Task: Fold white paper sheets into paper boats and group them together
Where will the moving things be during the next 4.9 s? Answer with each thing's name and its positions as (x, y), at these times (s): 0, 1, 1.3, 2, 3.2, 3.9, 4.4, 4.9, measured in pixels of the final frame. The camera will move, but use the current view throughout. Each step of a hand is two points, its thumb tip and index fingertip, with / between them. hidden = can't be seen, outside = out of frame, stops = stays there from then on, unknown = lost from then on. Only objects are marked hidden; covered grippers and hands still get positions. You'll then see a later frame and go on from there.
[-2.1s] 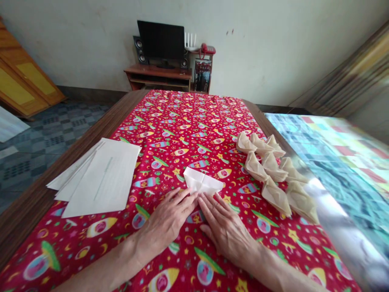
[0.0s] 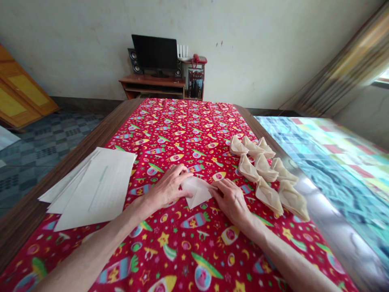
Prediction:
left hand: (190, 194)/(194, 176) (189, 187)/(190, 174) (187, 182)/(186, 184) (191, 186)/(190, 186) (196, 210)/(203, 190) (177, 197)/(183, 189) (183, 185)/(184, 172) (184, 182)/(189, 168)
right hand: (212, 188)/(211, 190) (204, 187)/(201, 175) (205, 184)/(205, 186) (197, 187)/(199, 187) (206, 206)/(198, 191) (210, 197)/(206, 192) (207, 188)/(207, 173) (209, 182)/(208, 180)

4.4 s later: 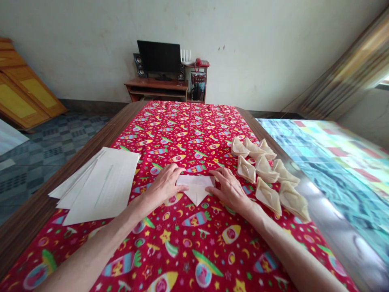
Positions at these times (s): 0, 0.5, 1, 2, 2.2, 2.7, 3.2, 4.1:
left hand: (185, 185)/(186, 172) (186, 182)/(191, 168) (179, 189)/(190, 189) (181, 187)/(176, 190) (180, 185)/(179, 180) (185, 202)/(202, 190) (187, 203)/(204, 193) (163, 204)/(180, 193)
right hand: (208, 188)/(209, 173) (210, 182)/(209, 180) (209, 193)/(207, 195) (210, 184)/(216, 192) (210, 184)/(216, 191) (211, 184)/(216, 191) (208, 201)/(196, 191) (216, 203)/(204, 195)

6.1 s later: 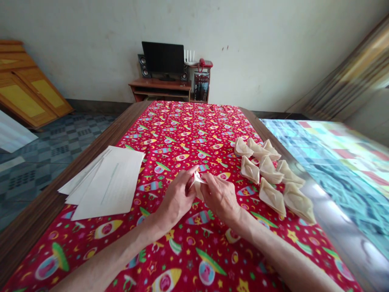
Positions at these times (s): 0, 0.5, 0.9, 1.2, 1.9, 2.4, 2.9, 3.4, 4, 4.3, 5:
white folded paper sheet: (198, 183) (196, 189) (196, 192) (196, 197) stops
left hand: (193, 183)/(198, 166) (194, 182)/(200, 177) (190, 185)/(200, 181) (188, 191)/(197, 189) (190, 204)/(194, 205) (189, 205)/(195, 206) (188, 203)/(192, 202) (188, 195)/(187, 199) (186, 197)/(184, 197) (185, 197)/(182, 197) (184, 193)/(182, 196)
right hand: (206, 183)/(203, 184) (202, 188)/(199, 179) (205, 190)/(200, 184) (204, 189)/(203, 191) (206, 195)/(201, 190) (207, 203)/(200, 197) (206, 205)/(200, 202) (204, 199)/(205, 203) (206, 194)/(209, 200) (206, 198)/(208, 200) (205, 193)/(210, 198)

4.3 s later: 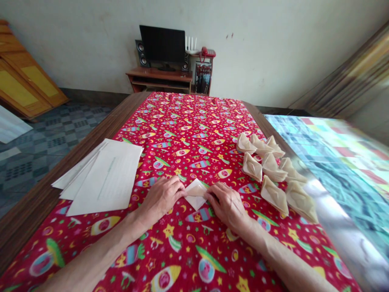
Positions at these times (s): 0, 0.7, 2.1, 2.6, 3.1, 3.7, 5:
left hand: (185, 193)/(182, 193) (184, 189)/(182, 193) (192, 206)/(201, 189) (182, 204)/(193, 188) (176, 189)/(183, 185) (188, 188)/(183, 195) (186, 190)/(196, 183)
right hand: (207, 195)/(209, 197) (206, 190)/(211, 194) (203, 204)/(193, 195) (214, 207)/(200, 198) (213, 208)/(201, 198) (206, 205)/(201, 199) (203, 197)/(199, 197)

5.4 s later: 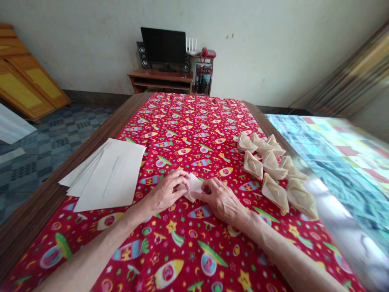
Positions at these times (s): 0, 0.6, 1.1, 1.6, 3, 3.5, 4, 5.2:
white folded paper sheet: (194, 187) (193, 188) (191, 187) (191, 182) (191, 180) (191, 183) (190, 182) (193, 185)
left hand: (186, 188)/(189, 191) (186, 190)/(190, 189) (186, 199)/(191, 192) (181, 186)/(181, 190) (190, 199)/(196, 184) (177, 203)/(187, 186) (185, 186)/(189, 171) (185, 183)/(190, 182)
right hand: (204, 198)/(191, 194) (207, 195)/(199, 192) (197, 204)/(192, 195) (197, 185)/(197, 189) (199, 194)/(190, 185) (212, 204)/(200, 191) (198, 189)/(197, 186) (201, 184)/(196, 180)

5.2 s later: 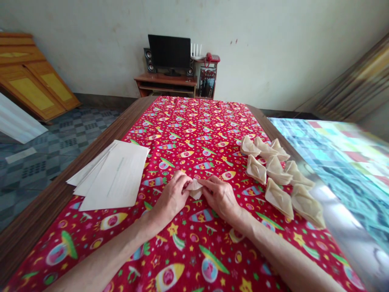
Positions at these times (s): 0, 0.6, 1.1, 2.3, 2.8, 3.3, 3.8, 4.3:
white folded paper sheet: (195, 188) (195, 189) (196, 189) (195, 189) (195, 189) (199, 180) (194, 182) (199, 186)
left hand: (187, 186)/(193, 185) (188, 199)/(198, 190) (188, 199)/(197, 190) (189, 188)/(185, 192) (192, 186)/(184, 190) (188, 189)/(185, 188) (186, 182)/(190, 180) (192, 195)/(197, 191)
right hand: (203, 187)/(198, 183) (206, 194)/(200, 189) (204, 196)/(199, 193) (200, 187)/(202, 190) (200, 186)/(204, 189) (204, 185)/(207, 191) (200, 191)/(201, 199) (206, 192)/(204, 194)

